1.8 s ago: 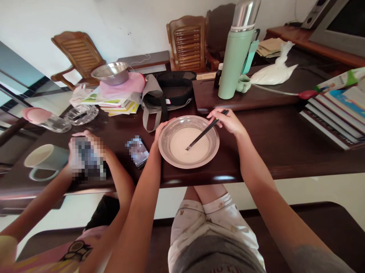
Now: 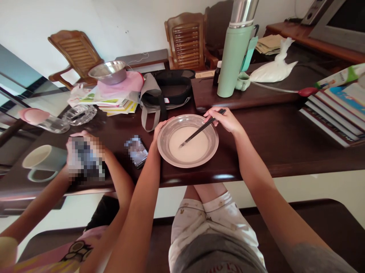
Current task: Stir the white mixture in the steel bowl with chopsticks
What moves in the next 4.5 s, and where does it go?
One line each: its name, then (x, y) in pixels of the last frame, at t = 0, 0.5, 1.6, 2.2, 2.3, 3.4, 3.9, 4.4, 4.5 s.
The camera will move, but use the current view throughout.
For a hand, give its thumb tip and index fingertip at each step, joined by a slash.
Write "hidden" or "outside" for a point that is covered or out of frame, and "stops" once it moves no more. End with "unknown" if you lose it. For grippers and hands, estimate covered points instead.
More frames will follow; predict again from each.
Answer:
pair of black chopsticks: (202, 127) (211, 124) (210, 127) (207, 123) (209, 126) (210, 124) (204, 128) (209, 122) (207, 128)
left hand: (166, 121)/(174, 116) (164, 120)/(173, 115) (165, 124)/(172, 119) (165, 125)/(171, 122) stops

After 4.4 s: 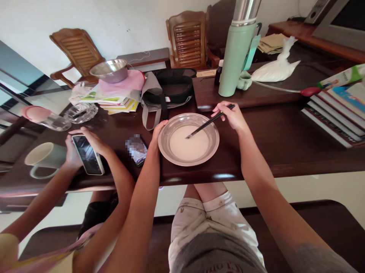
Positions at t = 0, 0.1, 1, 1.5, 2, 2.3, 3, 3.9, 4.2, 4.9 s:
pair of black chopsticks: (210, 121) (207, 127) (203, 125) (211, 123) (203, 126) (207, 126) (204, 127) (211, 121) (208, 119) (207, 120)
right hand: (216, 105)/(213, 113) (213, 108)/(210, 115) (212, 108)/(210, 115) (215, 106)/(212, 114) (210, 110)/(207, 116) (212, 109)/(210, 116) (211, 111)/(208, 117) (216, 105)/(213, 113) stops

